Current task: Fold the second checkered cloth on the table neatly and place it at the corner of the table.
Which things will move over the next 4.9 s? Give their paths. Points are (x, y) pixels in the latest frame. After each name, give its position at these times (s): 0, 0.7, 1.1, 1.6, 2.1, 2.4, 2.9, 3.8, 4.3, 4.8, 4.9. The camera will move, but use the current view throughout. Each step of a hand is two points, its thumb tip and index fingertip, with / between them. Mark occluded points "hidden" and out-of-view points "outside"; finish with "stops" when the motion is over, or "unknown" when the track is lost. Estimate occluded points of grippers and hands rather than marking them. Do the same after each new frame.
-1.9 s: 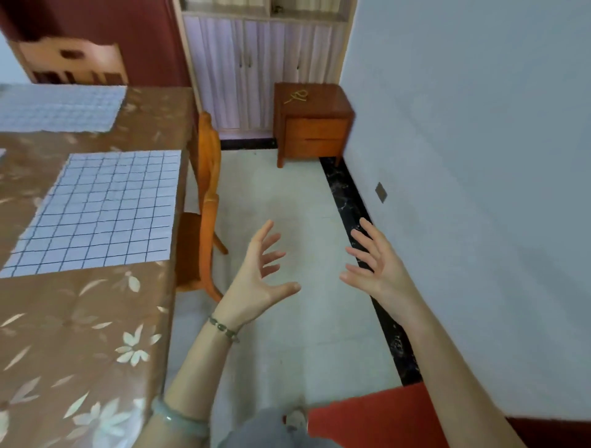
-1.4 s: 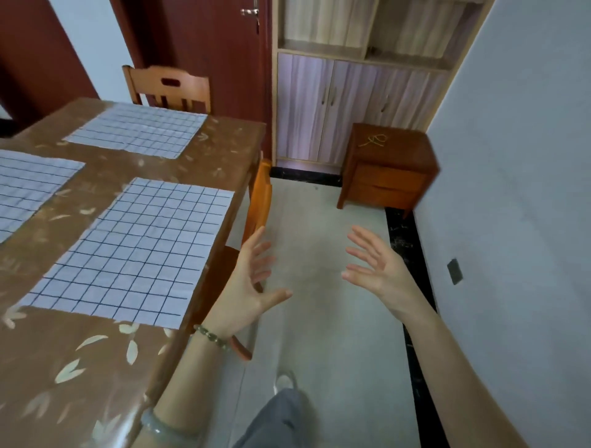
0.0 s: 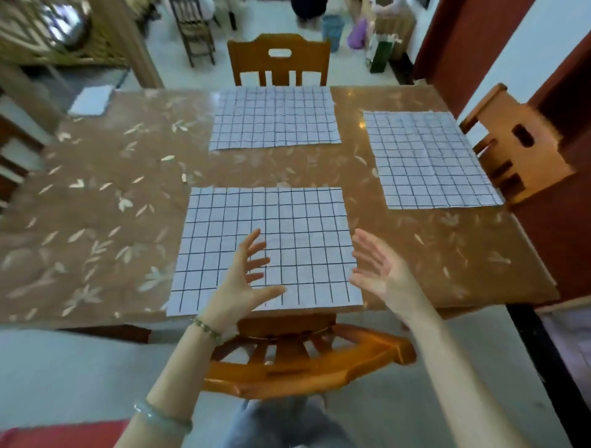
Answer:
white checkered cloth: (268, 248) (268, 248) (270, 245) (269, 245) (267, 240) (278, 239) (304, 223) (309, 244) stops
left hand: (286, 288)/(262, 228) (206, 247)/(181, 240) (206, 242)/(180, 246) (209, 241)/(192, 239) (212, 219)/(214, 194) (260, 213)/(263, 189) (327, 227)/(320, 216) (293, 261)/(278, 233) (294, 261)/(279, 235) (289, 273)/(274, 246) (288, 273)/(274, 244)
right hand: (344, 274)/(353, 231) (274, 246)/(276, 214) (272, 269)/(272, 228) (271, 273)/(270, 228) (272, 274)/(270, 227) (276, 253)/(281, 221) (329, 207)/(320, 223) (348, 263)/(355, 253) (356, 270)/(359, 261) stops

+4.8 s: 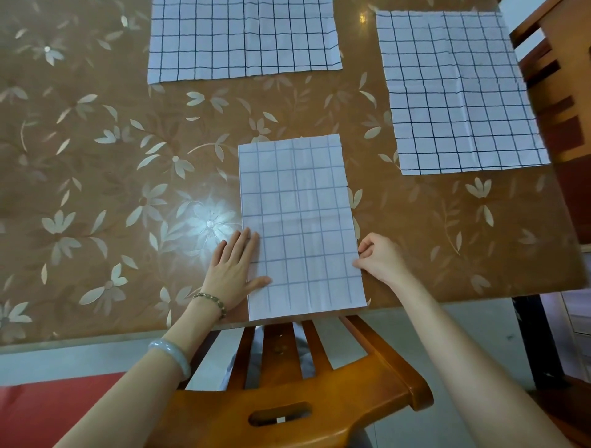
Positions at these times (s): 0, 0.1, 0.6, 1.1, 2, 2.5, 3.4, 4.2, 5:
left hand: (272, 275)/(252, 234) (271, 275)/(251, 231) (282, 305)/(278, 262) (275, 300)/(269, 260) (257, 242)/(251, 211) (257, 179)/(242, 146) (251, 268)/(241, 236) (257, 217)/(253, 202) (245, 155)/(244, 153)
right hand: (353, 262)/(359, 253) (354, 262)/(358, 253) (351, 256)/(348, 253) (299, 283)/(298, 253) (268, 288)/(256, 260) (268, 289)/(256, 262) (270, 259)/(269, 233) (351, 196)/(353, 182) (323, 153)/(323, 133)

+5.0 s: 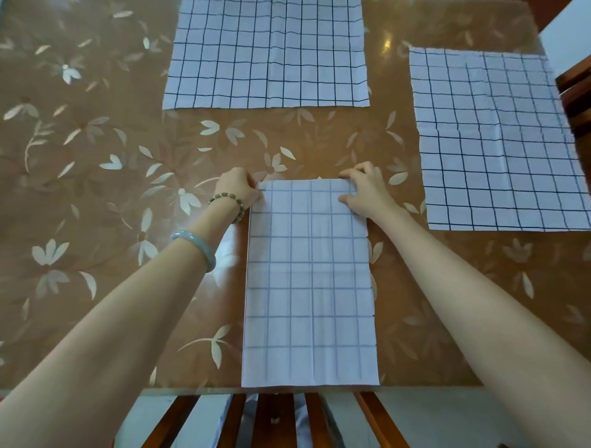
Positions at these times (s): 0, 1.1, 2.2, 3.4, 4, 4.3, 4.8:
white checkered cloth: (310, 274) (301, 303) (306, 326) stops
left hand: (256, 193)/(255, 191) (234, 274)/(239, 272) (246, 360)/(245, 355) (283, 310)/(275, 277) (287, 316)/(277, 274) (288, 320)/(274, 273) (281, 316)/(268, 274)
right hand: (341, 196)/(343, 173) (377, 265)/(361, 248) (362, 347)/(360, 340) (291, 298)/(285, 276) (341, 297)/(357, 263) (295, 303)/(302, 265) (333, 303)/(345, 269)

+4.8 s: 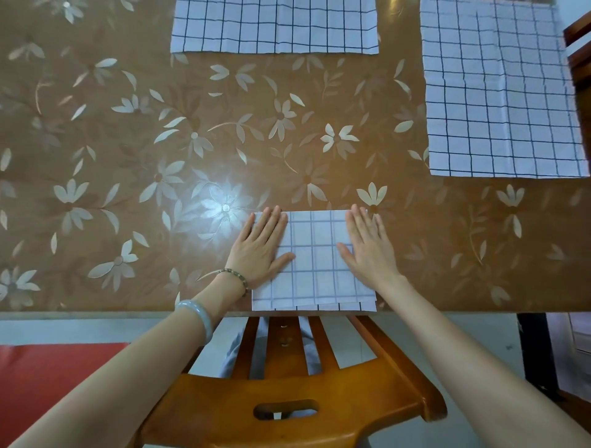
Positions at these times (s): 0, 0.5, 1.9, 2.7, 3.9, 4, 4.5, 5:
white checkered cloth: (312, 260) (312, 259) (274, 232) (296, 232) (306, 235) stops
left hand: (293, 250)/(279, 215) (260, 250)/(252, 236) (233, 250)/(230, 208) (278, 240)/(275, 192) (291, 257)/(291, 190) (292, 257)/(291, 190) (292, 255)/(291, 189) (286, 209)/(289, 195)
right hand: (340, 240)/(351, 210) (344, 240)/(357, 211) (277, 262)/(273, 193) (291, 226)/(295, 201) (328, 212)/(332, 216) (330, 212)/(333, 216) (312, 212)/(306, 203) (312, 221)/(321, 197)

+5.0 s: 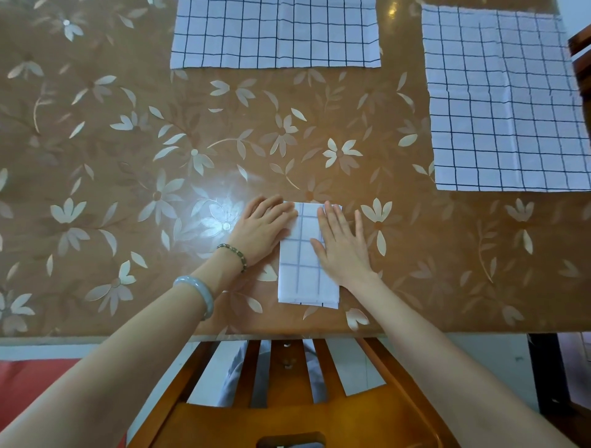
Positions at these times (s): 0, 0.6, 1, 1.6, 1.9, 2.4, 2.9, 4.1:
white checkered cloth: (309, 254) (309, 253) (311, 253) (309, 253) (310, 254) (310, 253) (315, 254) (288, 304)
left hand: (288, 227)/(291, 212) (284, 288)/(278, 238) (292, 247)/(282, 220) (285, 296)/(279, 246) (286, 254)/(281, 234) (303, 211)/(282, 200) (319, 219)/(293, 217) (224, 316)/(230, 315)
right hand: (315, 238)/(324, 213) (314, 237)/(324, 208) (315, 237)/(323, 208) (314, 237)/(323, 207) (315, 234)/(329, 203) (322, 260)/(336, 234) (329, 238)/(360, 212) (341, 316)/(342, 299)

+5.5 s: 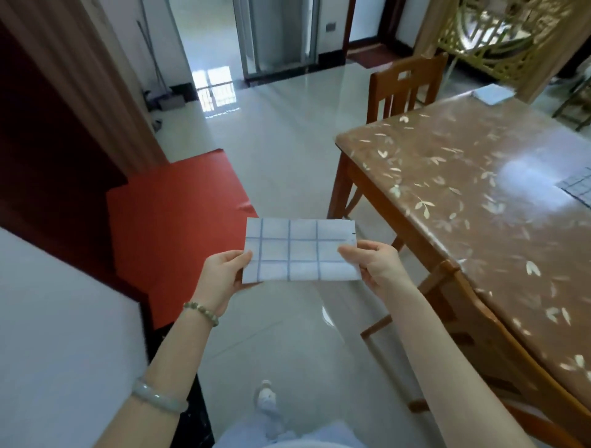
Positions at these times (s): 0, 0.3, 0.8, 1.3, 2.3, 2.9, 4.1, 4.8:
white checkered cloth: (301, 249) (254, 223) (245, 166) (250, 106) (282, 47) (340, 26) (449, 15) (505, 34)
left hand: (253, 255)/(260, 260) (208, 228)/(213, 228) (208, 170)/(212, 168) (221, 109)/(224, 109) (265, 41)/(260, 39) (325, 21)/(327, 22) (443, 9)/(444, 10) (506, 28)/(503, 28)
right hand: (334, 248)/(339, 248) (287, 223)/(292, 222) (271, 165)/(276, 166) (271, 104)/(274, 105) (297, 55)/(300, 58) (352, 32)/(353, 32) (453, 20)/(454, 21) (500, 42)/(503, 38)

